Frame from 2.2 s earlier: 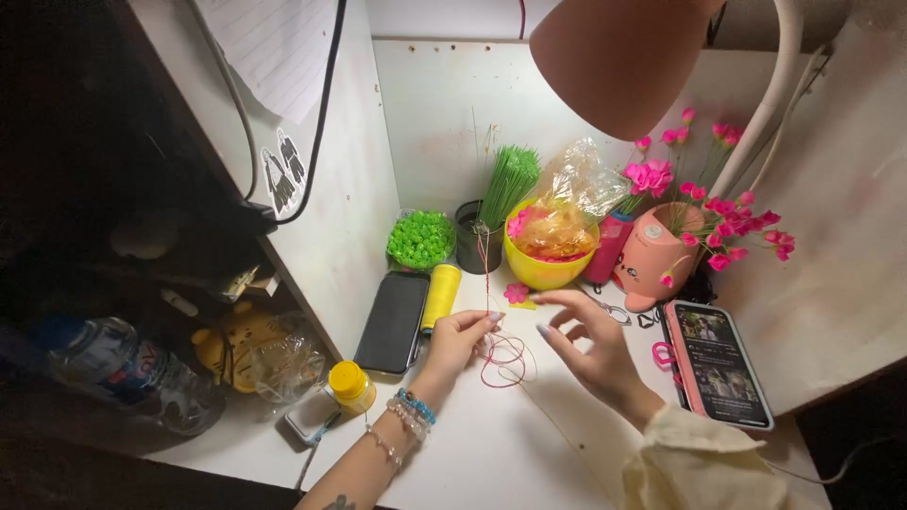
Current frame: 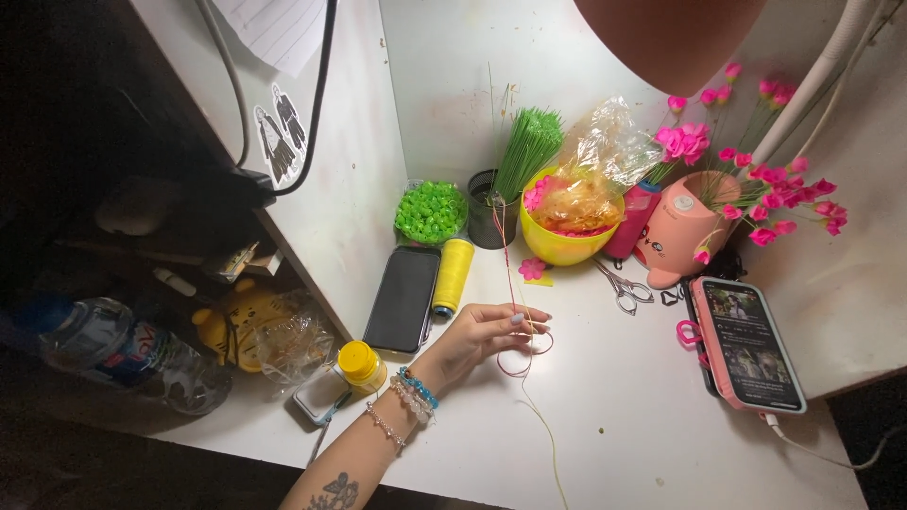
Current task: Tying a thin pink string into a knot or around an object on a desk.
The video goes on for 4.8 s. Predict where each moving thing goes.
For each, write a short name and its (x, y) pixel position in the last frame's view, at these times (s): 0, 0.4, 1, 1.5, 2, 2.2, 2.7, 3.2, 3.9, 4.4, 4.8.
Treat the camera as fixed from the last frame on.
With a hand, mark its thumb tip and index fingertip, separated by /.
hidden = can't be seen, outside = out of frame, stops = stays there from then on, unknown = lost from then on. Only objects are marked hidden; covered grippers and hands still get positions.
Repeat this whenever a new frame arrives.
thin yellow string: (546, 428) (545, 428) (548, 429) (546, 432) (547, 428) (537, 418) (535, 407) (529, 396) (539, 398) (532, 400) (501, 422)
left hand: (526, 317)/(535, 334) (524, 323)/(533, 338) (518, 321)/(529, 337) (519, 321)/(538, 330) (522, 316)/(532, 337) (521, 314)/(526, 334) (514, 316)/(521, 335) (515, 315)/(522, 329) (543, 332)/(544, 354) (529, 334)/(535, 347) (523, 327)/(514, 332)

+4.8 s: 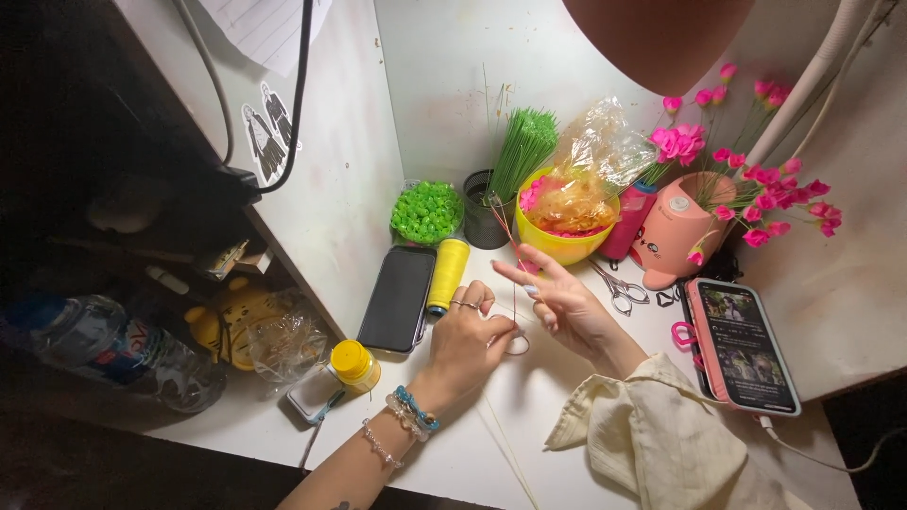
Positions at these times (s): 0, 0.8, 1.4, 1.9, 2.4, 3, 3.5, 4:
thin yellow string: (496, 422) (498, 426) (494, 429) (556, 303) (568, 317) hidden hidden (642, 407)
left hand: (519, 327)/(510, 332) (525, 340)/(514, 343) (523, 341)/(521, 338) (528, 345)/(522, 343) (522, 344)/(511, 353) (526, 344)/(516, 347) (530, 345)/(521, 346) (530, 340)/(522, 342)
right hand: (531, 292)/(523, 247) (514, 318)/(509, 278) (552, 282)/(553, 256) (661, 273)/(641, 256) (688, 311)/(632, 274) unknown

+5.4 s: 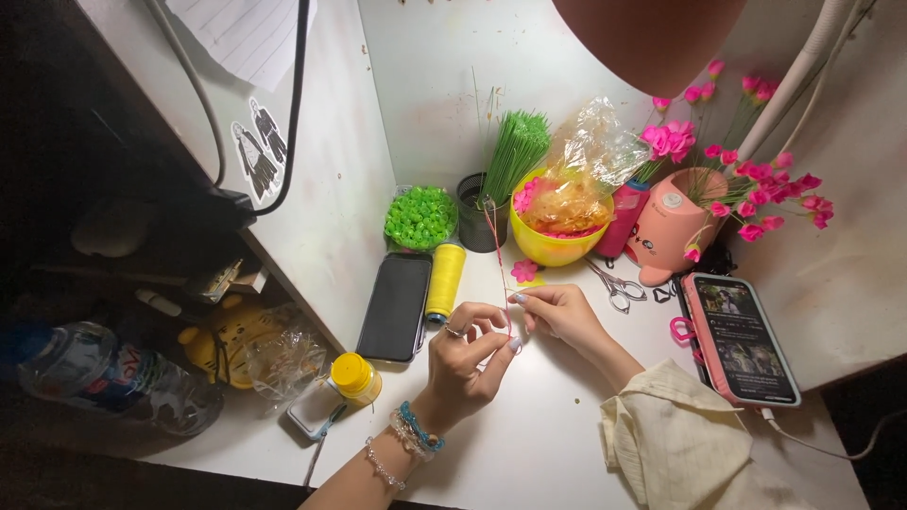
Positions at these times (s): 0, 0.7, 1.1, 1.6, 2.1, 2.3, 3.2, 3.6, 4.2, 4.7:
thin pink string: (509, 326) (508, 329) (506, 327) (502, 322) (476, 393) (459, 402) (502, 279) (507, 295) (511, 298) (520, 301)
thin yellow string: (516, 297) (517, 290) (523, 279) (524, 267) (522, 270) (518, 272) (547, 271) (553, 273) (539, 293) (525, 286)
left hand: (514, 338)/(507, 353) (511, 340)/(501, 358) (502, 336)/(498, 353) (497, 323)/(499, 340) (464, 507)/outside outside (511, 287)/(495, 275) (506, 293)/(518, 297) (508, 299)/(519, 304) (522, 304)/(528, 306)
right hand: (520, 297)/(510, 299) (531, 287)/(525, 288) (542, 277)/(536, 277) (553, 272)/(546, 271) (551, 271)/(545, 277) (553, 269)/(546, 269) (576, 271)/(571, 270) (587, 274)/(577, 249) (558, 272)/(553, 249) (521, 285)/(518, 255)

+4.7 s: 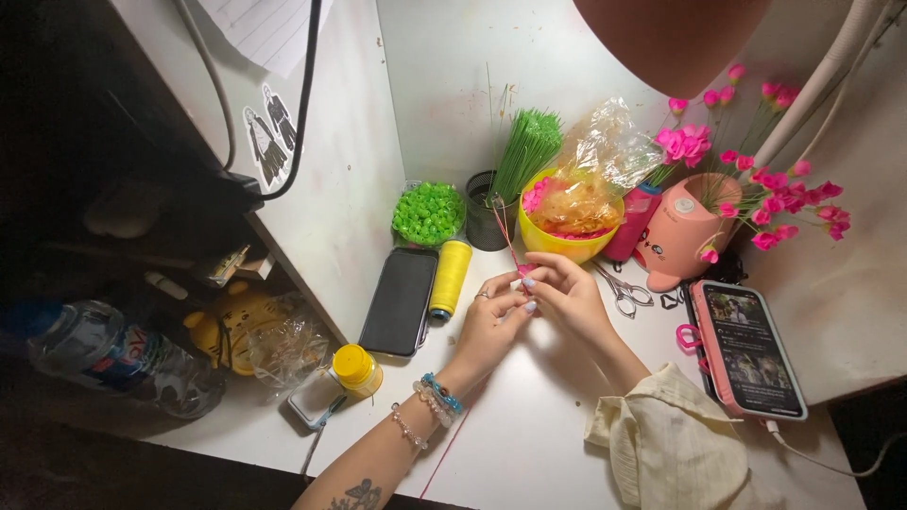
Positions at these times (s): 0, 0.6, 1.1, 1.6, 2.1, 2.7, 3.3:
thin pink string: (527, 300) (532, 324) (525, 323) (514, 318) (522, 307) (528, 311) (532, 313)
thin yellow string: (533, 286) (560, 373) (542, 268) (551, 370) (550, 378) stops
left hand: (530, 304)/(535, 307) (542, 321)/(546, 330) (534, 315)/(540, 329) (528, 309)/(533, 319) (524, 320)/(516, 321) (532, 325)/(526, 325) (532, 322)/(532, 322)
right hand: (529, 284)/(527, 255) (553, 290)/(541, 259) (581, 272)/(559, 251) (602, 258)/(571, 233) (538, 288)/(529, 248) (527, 304)/(524, 263) (546, 286)/(547, 264)

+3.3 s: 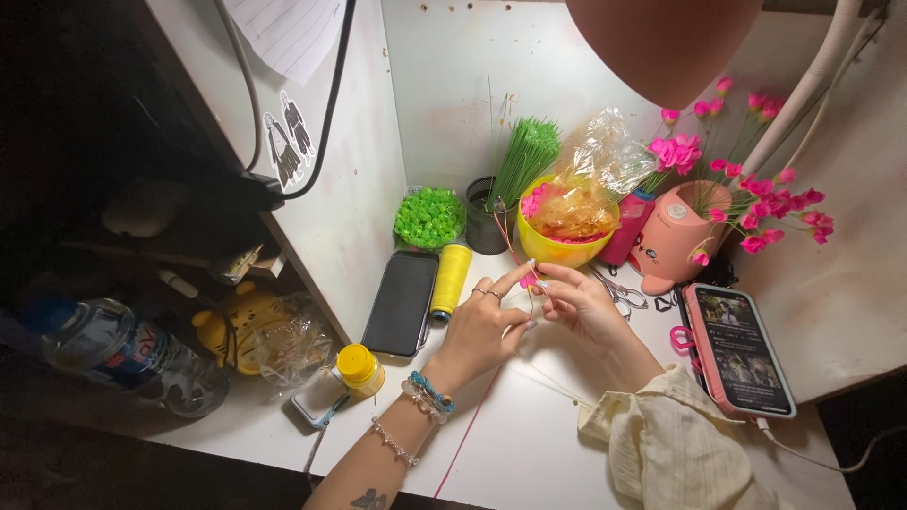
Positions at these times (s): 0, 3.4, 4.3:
thin pink string: (530, 315) (520, 328) (515, 325)
thin yellow string: (550, 380) (595, 372) (527, 306)
left hand: (530, 323)/(531, 323) (520, 335)/(513, 337) (513, 329)/(511, 335)
right hand: (544, 289)/(544, 268) (688, 437)/(668, 408) (539, 310)/(534, 309)

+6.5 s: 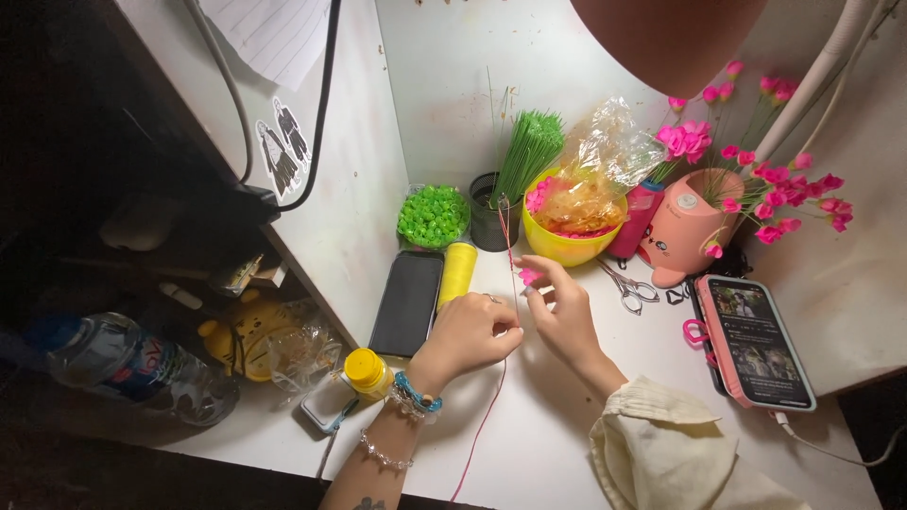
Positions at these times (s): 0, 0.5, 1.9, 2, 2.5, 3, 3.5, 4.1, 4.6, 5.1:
thin pink string: (516, 320) (522, 343) (504, 337) (503, 342) (500, 333) (502, 338) (493, 338) (505, 315) (519, 325) (532, 328)
thin yellow string: (522, 278) (531, 303) (567, 374) (568, 381) (546, 364) (535, 398) (544, 390) (526, 305) (535, 303) (542, 299)
small pink fabric flower: (529, 278) (525, 287) (517, 328) (515, 332) (583, 276) (582, 276) hidden hidden hidden hidden
yellow jar lid: (363, 366) (363, 366) (363, 366) (363, 366) (363, 366) (363, 366) (361, 366) (292, 478) hidden hidden
left hand: (517, 329)/(513, 338) (533, 332)/(535, 328) (517, 301)/(527, 311) (516, 303)/(527, 313) (513, 298)/(524, 316) (511, 304)/(523, 318) (510, 320)/(512, 325) (516, 307)/(507, 310) (527, 318)/(524, 318) (534, 330)/(531, 328)
right hand: (530, 294)/(520, 256) (537, 296)/(527, 277) (538, 326)/(525, 313) (524, 334)/(513, 323) (611, 254)/(613, 237) (534, 293)/(523, 284) (585, 250)/(565, 234) (517, 292)/(518, 262) (540, 296)/(536, 266) (543, 306)/(550, 277)

